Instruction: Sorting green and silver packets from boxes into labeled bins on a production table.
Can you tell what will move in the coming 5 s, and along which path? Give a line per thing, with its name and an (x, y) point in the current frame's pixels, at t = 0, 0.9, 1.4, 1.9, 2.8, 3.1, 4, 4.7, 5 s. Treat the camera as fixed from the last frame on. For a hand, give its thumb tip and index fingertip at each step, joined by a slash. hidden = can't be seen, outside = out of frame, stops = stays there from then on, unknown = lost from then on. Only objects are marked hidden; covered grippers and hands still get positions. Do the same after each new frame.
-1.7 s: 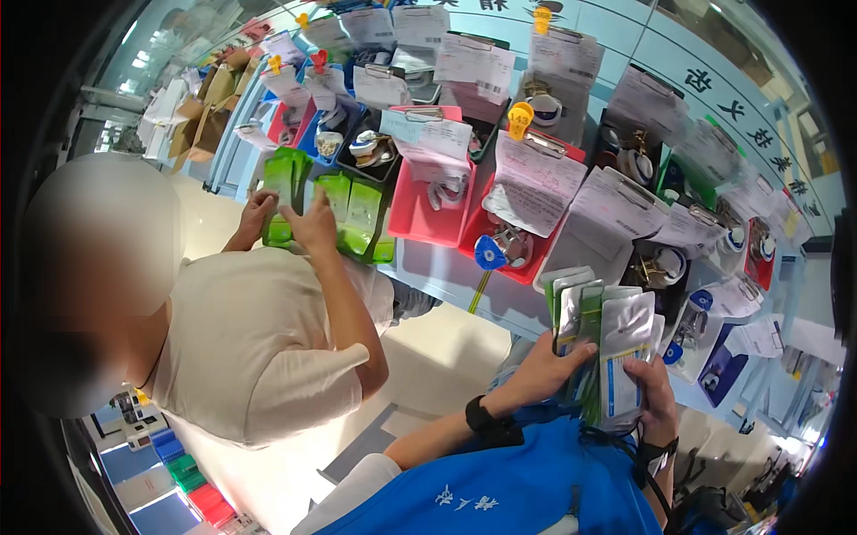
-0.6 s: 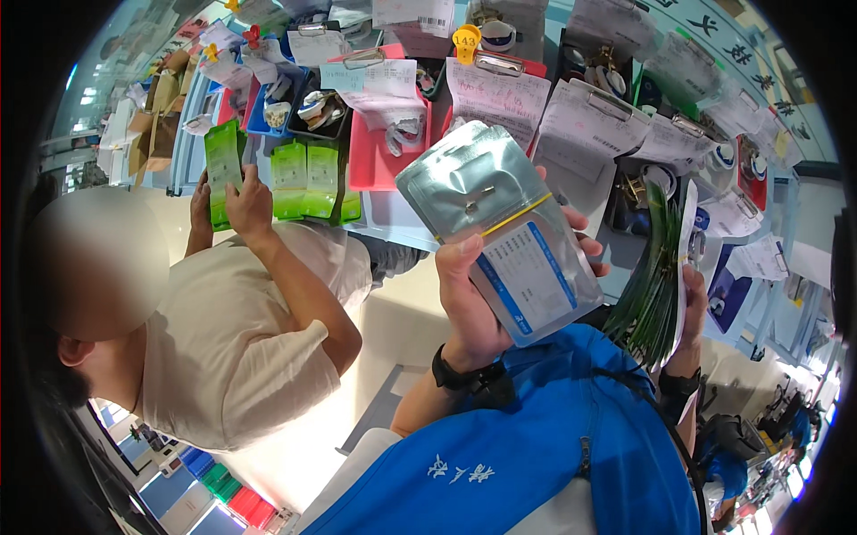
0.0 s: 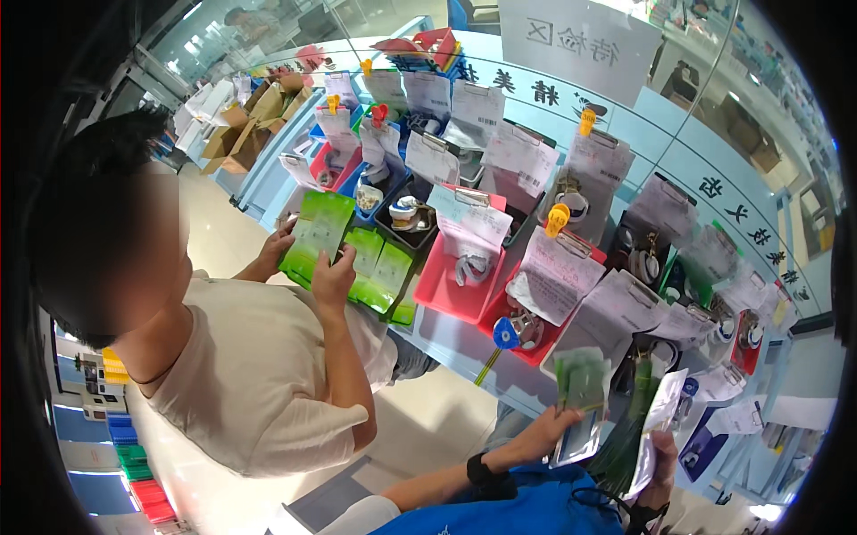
stack of green and silver packets: (637, 428) (636, 424) (639, 433) (629, 426) (621, 444) (609, 443) (644, 459) (669, 468) (664, 470)
rubber-banded bundle of packets: (578, 404) (553, 368) (526, 361) (539, 362) (592, 400) (588, 402) (621, 432) (650, 457) (640, 461)
left hand: (585, 414)/(601, 410) (558, 366)/(593, 354) (488, 352)/(564, 321) (504, 355)/(570, 331) (588, 389)/(615, 394) (589, 399)/(613, 397) (625, 443)/(629, 430) (658, 464)/(656, 455) (650, 468)/(649, 458)
right hand: (661, 438)/(648, 412) (663, 425)/(650, 420) (671, 424)/(649, 414) (662, 443)/(650, 427) (643, 442)/(618, 436) (632, 443)/(603, 431) (662, 459)/(640, 446) (682, 469)/(660, 457) (680, 468)/(656, 456)

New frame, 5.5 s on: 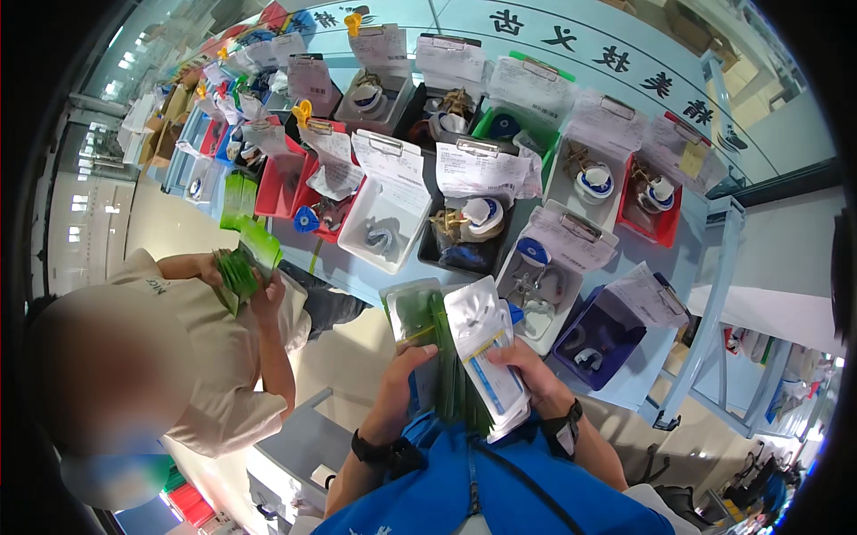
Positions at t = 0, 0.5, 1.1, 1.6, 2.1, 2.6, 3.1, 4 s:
stack of green and silver packets: (478, 358) (471, 358) (478, 361) (461, 354) (418, 330) (392, 313) (373, 324) (301, 419)
rubber-banded bundle of packets: (415, 341) (410, 338) (420, 341) (401, 338) (365, 318) (345, 303) (325, 321) (219, 453)
left hand: (430, 347)/(441, 334) (428, 348)/(435, 338) (438, 343)/(458, 337) (417, 339)/(436, 333) (372, 316)/(392, 315) (347, 303)/(365, 298) (333, 325)/(351, 312) (242, 486)/(228, 452)
right hand: (493, 355)/(475, 341) (487, 354)/(470, 339) (495, 354)/(478, 338) (475, 346)/(462, 335) (430, 325)/(424, 317) (399, 303)/(399, 301) (378, 311)/(381, 306) (292, 411)/(287, 387)

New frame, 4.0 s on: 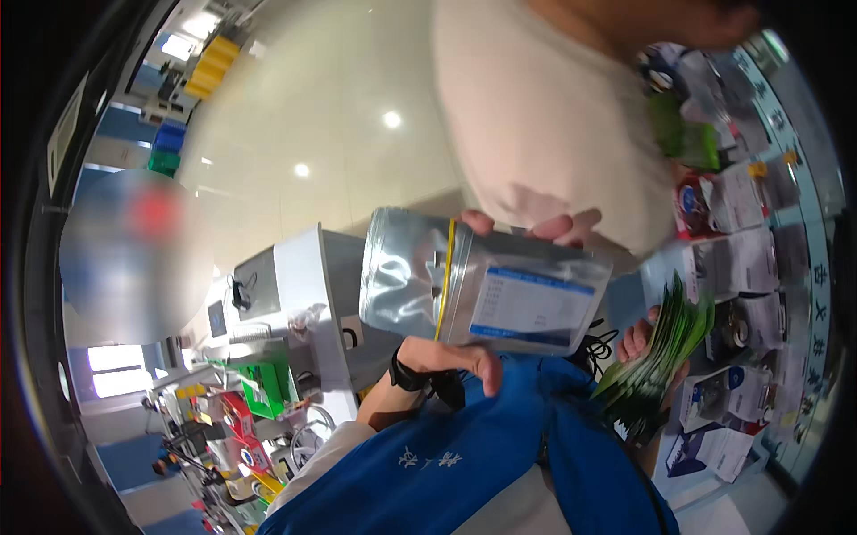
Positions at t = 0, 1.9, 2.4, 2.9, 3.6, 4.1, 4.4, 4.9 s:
stack of green and silver packets: (653, 358) (463, 11) outside outside outside outside outside outside
rubber-banded bundle of packets: (482, 284) hidden hidden hidden outside hidden hidden hidden
right hand: (684, 356)/(656, 315) (474, 11)/(474, 20) outside outside outside outside outside outside

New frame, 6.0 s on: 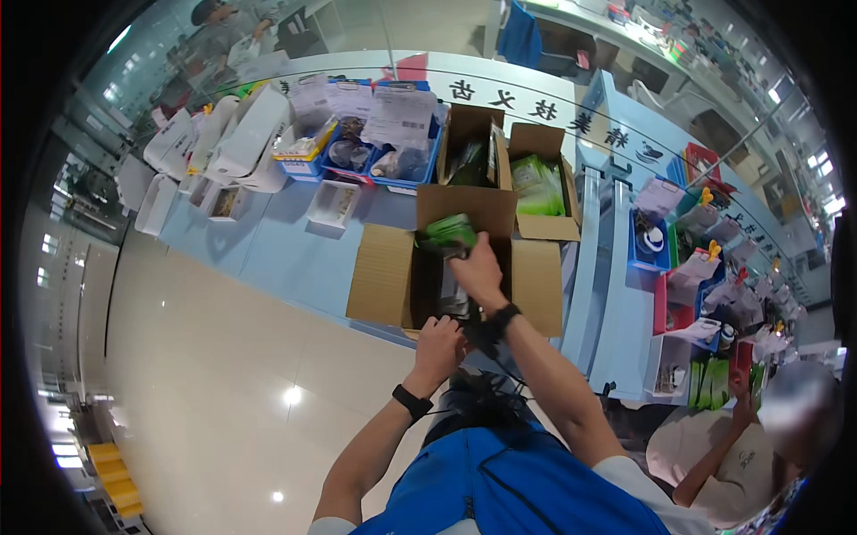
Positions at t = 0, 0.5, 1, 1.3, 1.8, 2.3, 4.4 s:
stack of green and silver packets: (451, 261) (411, 282) stops
large open cardboard box: (453, 274) (411, 262) (413, 268) (407, 267) (411, 262) (435, 272) (457, 279)
left hand: (475, 350)/(468, 339) (431, 328)/(420, 318) (420, 338)/(415, 321) (422, 338)/(415, 321) (422, 335)/(412, 321) (437, 330)/(418, 329) (397, 292)/(383, 291)
right hand: (457, 262)/(479, 244) (523, 205)/(523, 204) (537, 206)/(560, 199) (529, 208)/(555, 196) (527, 258)/(539, 248) (592, 367)/(621, 360) (612, 361)/(620, 351)

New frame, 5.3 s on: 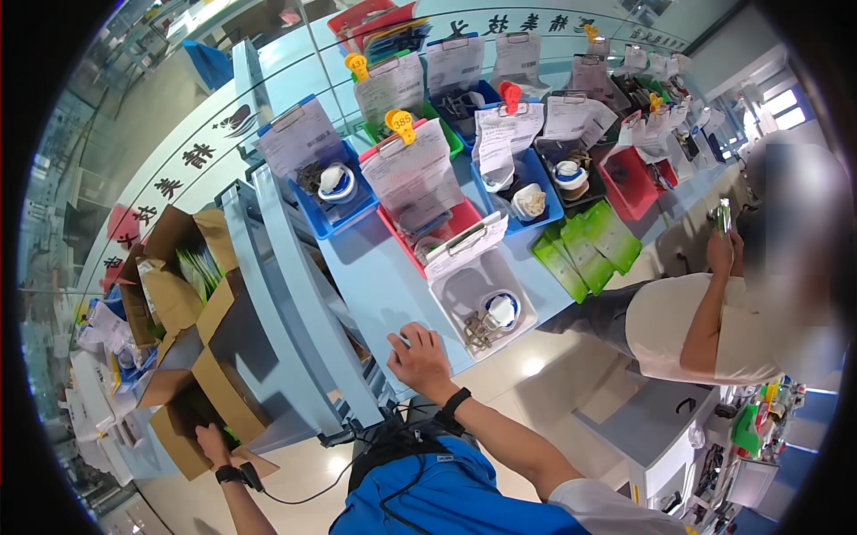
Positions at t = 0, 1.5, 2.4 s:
left hand: (214, 426)/(210, 430) (205, 419)/(206, 425) (223, 411)/(221, 415)

